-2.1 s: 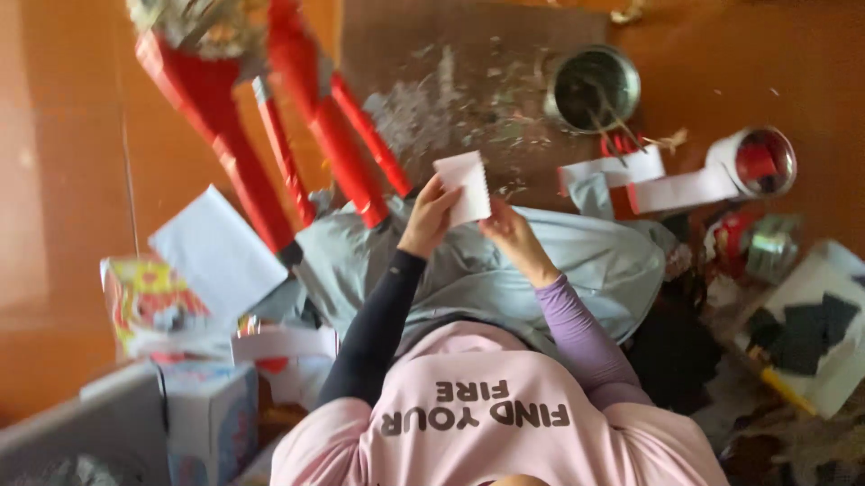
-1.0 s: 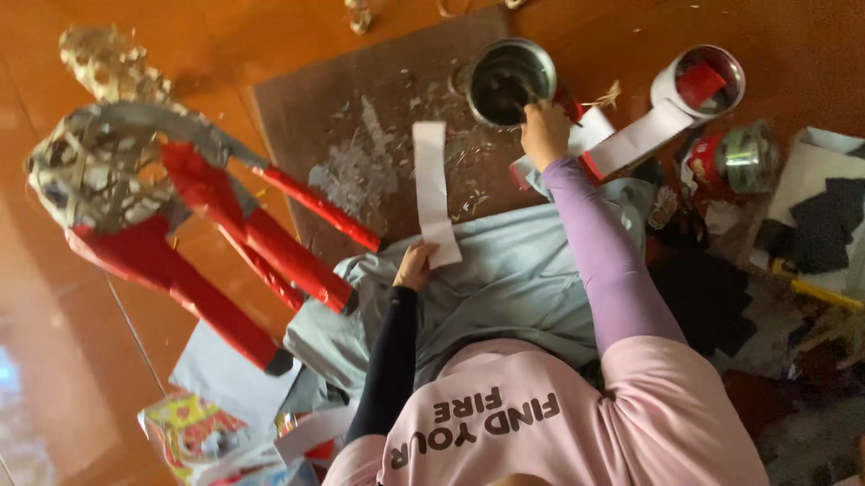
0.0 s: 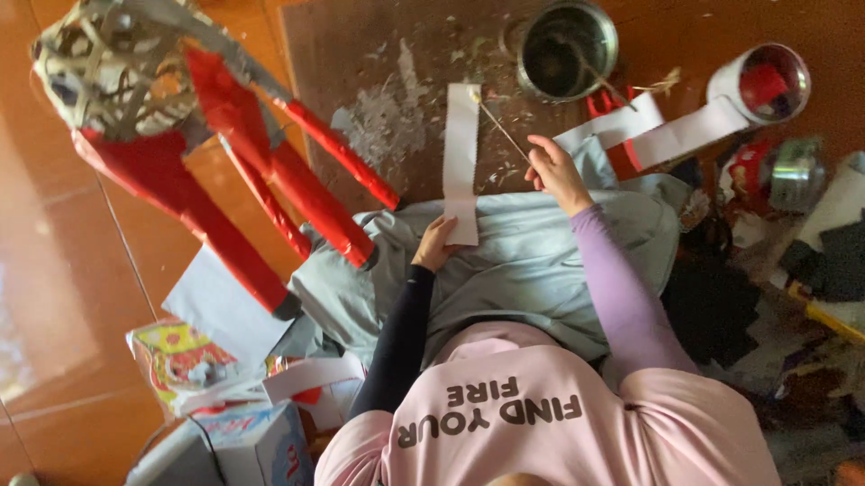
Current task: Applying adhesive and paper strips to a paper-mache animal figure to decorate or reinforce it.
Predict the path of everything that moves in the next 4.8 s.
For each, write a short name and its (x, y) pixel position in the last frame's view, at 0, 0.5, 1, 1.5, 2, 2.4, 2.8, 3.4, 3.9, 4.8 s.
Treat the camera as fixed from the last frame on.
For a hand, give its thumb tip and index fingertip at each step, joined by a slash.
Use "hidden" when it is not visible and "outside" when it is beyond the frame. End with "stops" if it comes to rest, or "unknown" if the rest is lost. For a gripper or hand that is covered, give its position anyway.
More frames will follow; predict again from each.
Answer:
woven bamboo animal figure with red legs: (203, 121) (203, 121) (203, 121) (203, 121) (203, 121) (203, 121) (203, 121) (203, 121) (227, 162) (273, 107)
long red-and-white paper strip: (461, 162) (467, 162) (458, 162) (456, 147) (466, 189) (483, 178) (479, 195) (480, 188) (473, 174) (352, 138)
thin glue brush stick: (501, 128) (493, 129) (475, 170) (511, 212) (466, 142) (515, 108) (555, 112) hidden hidden hidden
left hand: (454, 216)/(463, 212) (461, 224)/(470, 216) (453, 200)/(465, 200) (446, 175)/(464, 167) (459, 233)/(478, 231) (464, 237)/(476, 239) (469, 202)/(472, 184) (351, 223)/(373, 213) (358, 246)/(322, 208) (279, 149)/(302, 112)
right hand: (530, 153)/(526, 140) (506, 152)/(498, 136) (517, 209)/(509, 193) (544, 258)/(535, 236) (489, 176)/(481, 159) (530, 161)/(525, 135) (570, 126)/(558, 122) (516, 187)/(511, 177) (493, 181)/(488, 169) (399, 137)/(386, 121)

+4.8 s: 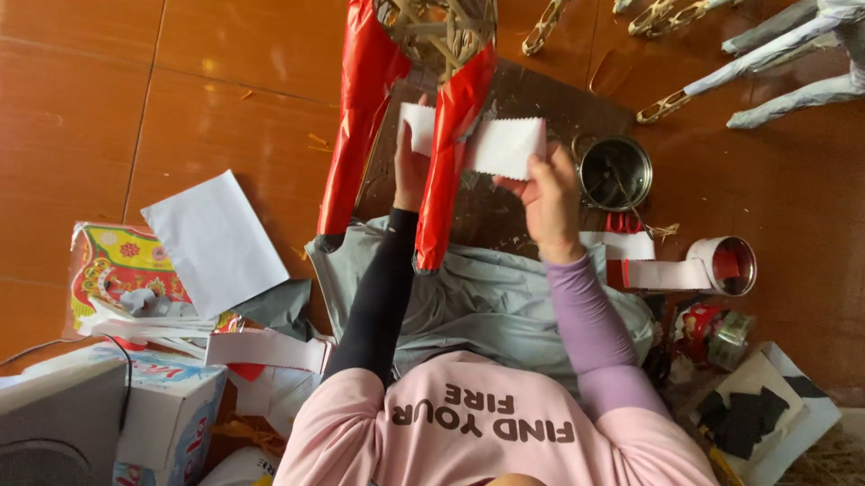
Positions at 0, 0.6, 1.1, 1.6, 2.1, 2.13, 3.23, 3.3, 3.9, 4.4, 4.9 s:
woven bamboo animal figure with red legs: (419, 88) (411, 89) (411, 85) (414, 88) (405, 83) (405, 83) (406, 77) (406, 74) (404, 81) (412, 79) (416, 80)
long red-and-white paper strip: (480, 142) (409, 108) (414, 92) (411, 105) (438, 86) (451, 82) (461, 90) (460, 88) (459, 91) (459, 105) (461, 94)
left hand: (403, 122)/(436, 103) (422, 110)/(432, 135) (397, 103)/(406, 121) (398, 105)/(412, 85) (442, 116)/(433, 96) (446, 119)/(439, 92) (466, 133)/(420, 60) (465, 134)/(419, 61) (458, 135)/(415, 64) (465, 151)/(417, 82) (442, 243)/(404, 183)
right hand: (536, 156)/(529, 140) (439, 92)/(442, 106) (434, 122)/(429, 115) (418, 121)/(441, 120) (480, 128)/(469, 100) (477, 128)/(469, 103) (476, 84)/(464, 81) (475, 79)/(462, 82) (474, 95)/(466, 66) (425, 63)/(500, 15) (433, 49)/(500, 8)

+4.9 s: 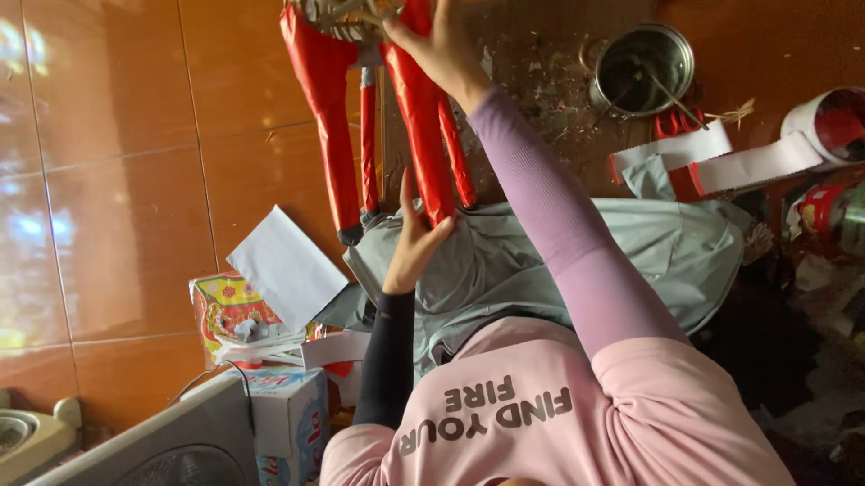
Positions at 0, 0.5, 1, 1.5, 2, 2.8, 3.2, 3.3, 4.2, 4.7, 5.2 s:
woven bamboo animal figure with red legs: (376, 68) (386, 127) stops
thin glue brush stick: hidden hidden (703, 101) (703, 101) (703, 101) (676, 99) (681, 121) (664, 127) (541, 155) (538, 140) (549, 232)
red-and-white serrated paper strip: (670, 150) (670, 150) (670, 150) (775, 132) (521, 222) (519, 174) (513, 173) (512, 175) (523, 180) (521, 175) (520, 171)
left hand: (450, 220)/(402, 171) (491, 281)/(495, 258) (514, 265)/(520, 250) (523, 244)/(527, 230) (532, 220)/(540, 197) (520, 210)/(527, 205) (520, 200)/(527, 198) (517, 211)/(524, 215) (521, 222)/(527, 209) (521, 225)/(530, 211) (518, 211)/(521, 211)
right hand: (396, 28)/outside (563, 217)/(570, 198) (733, 157)/(727, 166) (799, 133)/(806, 133) (547, 230)/(546, 204) (622, 111)/(615, 119) (657, 153)/(657, 145) (638, 166)/(649, 148) (571, 183)/(559, 168) (569, 185)/(558, 161) (585, 271)/(572, 252)

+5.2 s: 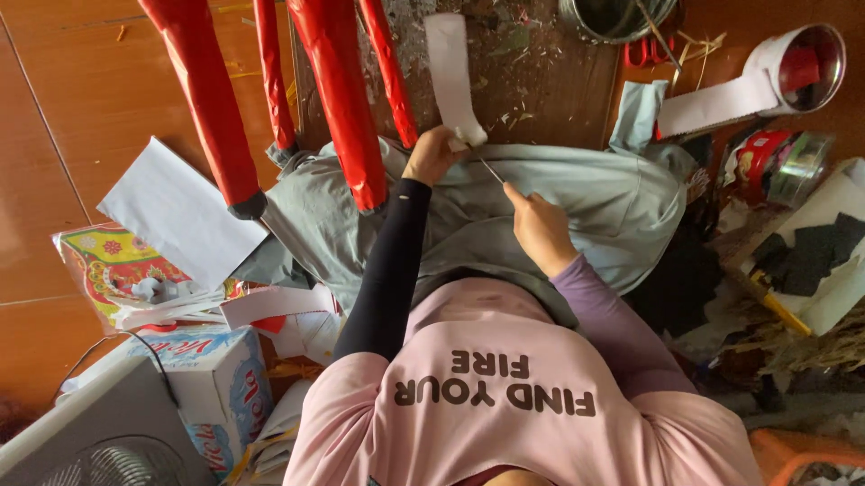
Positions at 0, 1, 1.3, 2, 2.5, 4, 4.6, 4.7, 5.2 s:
woven bamboo animal figure with red legs: (270, 68) (270, 68) (270, 68) (270, 68) (270, 68) outside outside outside outside
thin glue brush stick: (484, 162) (647, 13) stops
red-and-white serrated paper strip: (451, 78) (477, 123) (481, 154) (205, 35) outside outside outside outside outside
left hand: (450, 129)/(453, 130) (465, 108)/(476, 95) (451, 115)/(445, 84) (126, 11)/outside outside outside outside outside outside
right hand: (521, 204)/(508, 183) (555, 98)/(557, 65) (514, 106)/(515, 96) outside outside outside outside outside outside

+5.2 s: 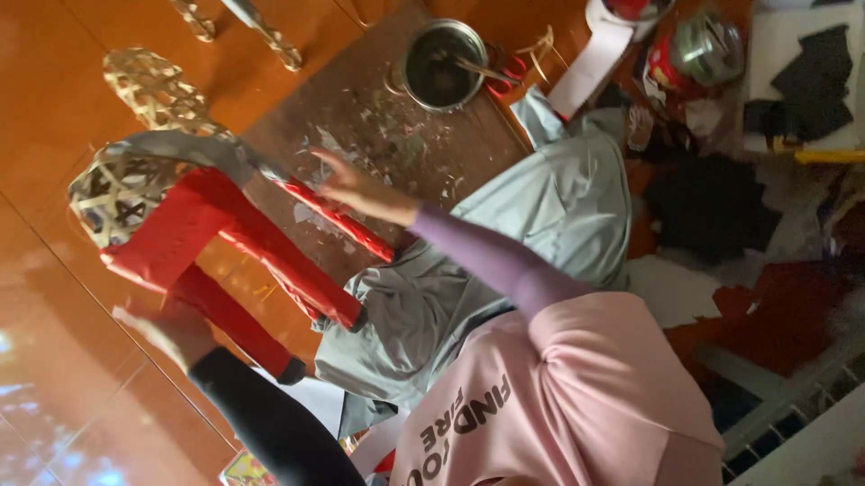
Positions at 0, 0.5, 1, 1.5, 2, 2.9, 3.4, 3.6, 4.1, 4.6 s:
thin glue brush stick: (484, 72) (484, 72) (484, 72) (484, 72) (484, 72) (461, 77) (447, 88) (437, 128) (415, 157) (374, 211)
wide red-and-white serrated paper strip: (588, 72) (588, 72) (547, 103) (440, 193) (395, 203) (437, 205) (405, 215) (403, 219) stops
small stack of red-and-white paper strips: (589, 73) (589, 73) (547, 104) (440, 194) (395, 202) (437, 202) (433, 212) stops
left hand: (110, 313)/(124, 283) (198, 372)/(203, 349) (313, 304)/(321, 289) (431, 230)/(404, 193) (408, 238)/(413, 240) (428, 241)/(424, 234) (412, 244)/(417, 246) (417, 244)/(421, 245) (414, 251)/(421, 241) (420, 256)/(424, 245)
right hand: (320, 193)/(313, 154) (591, 73)/(589, 70) (583, 66)/(592, 63) (441, 206)/(443, 196) (405, 182)/(404, 149) (478, 81)/(479, 77) (484, 121)/(471, 102) (458, 153)/(455, 141) (453, 169)/(443, 168) (407, 211)/(390, 208)

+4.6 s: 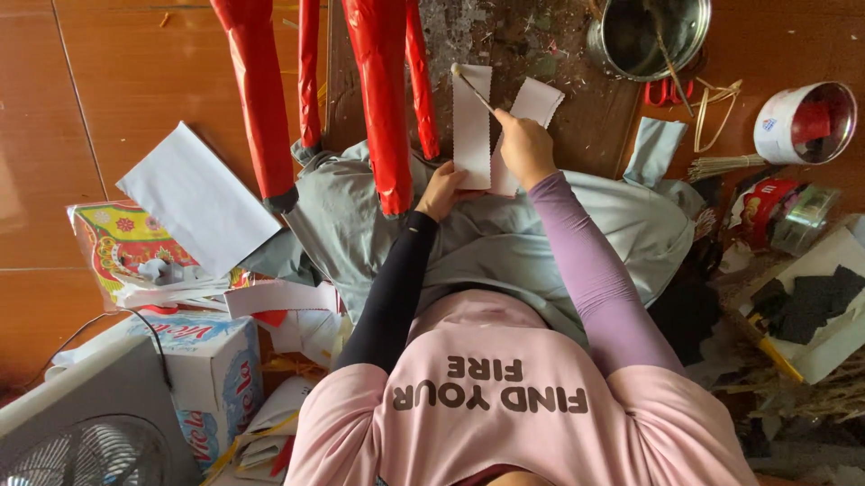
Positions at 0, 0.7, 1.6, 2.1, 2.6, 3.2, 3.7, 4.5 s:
thin glue brush stick: (477, 93) (494, 159) (512, 197) (659, 75) (687, 110) stops
wide red-and-white serrated paper strip: (472, 127) (465, 128) (472, 101) (487, 121) (528, 154) (489, 184) outside outside
left hand: (465, 170)/(475, 163) (462, 170)/(473, 163) (454, 110)/(464, 93) (464, 131)/(477, 110) (483, 143)/(499, 132) (436, 198)/(437, 186) outside outside
right hand: (510, 126)/(496, 107) (519, 194)/(510, 169) (545, 246)/(541, 211) (638, 120)/(656, 82) (564, 163)/(578, 164) (518, 193)/(515, 177) outside outside

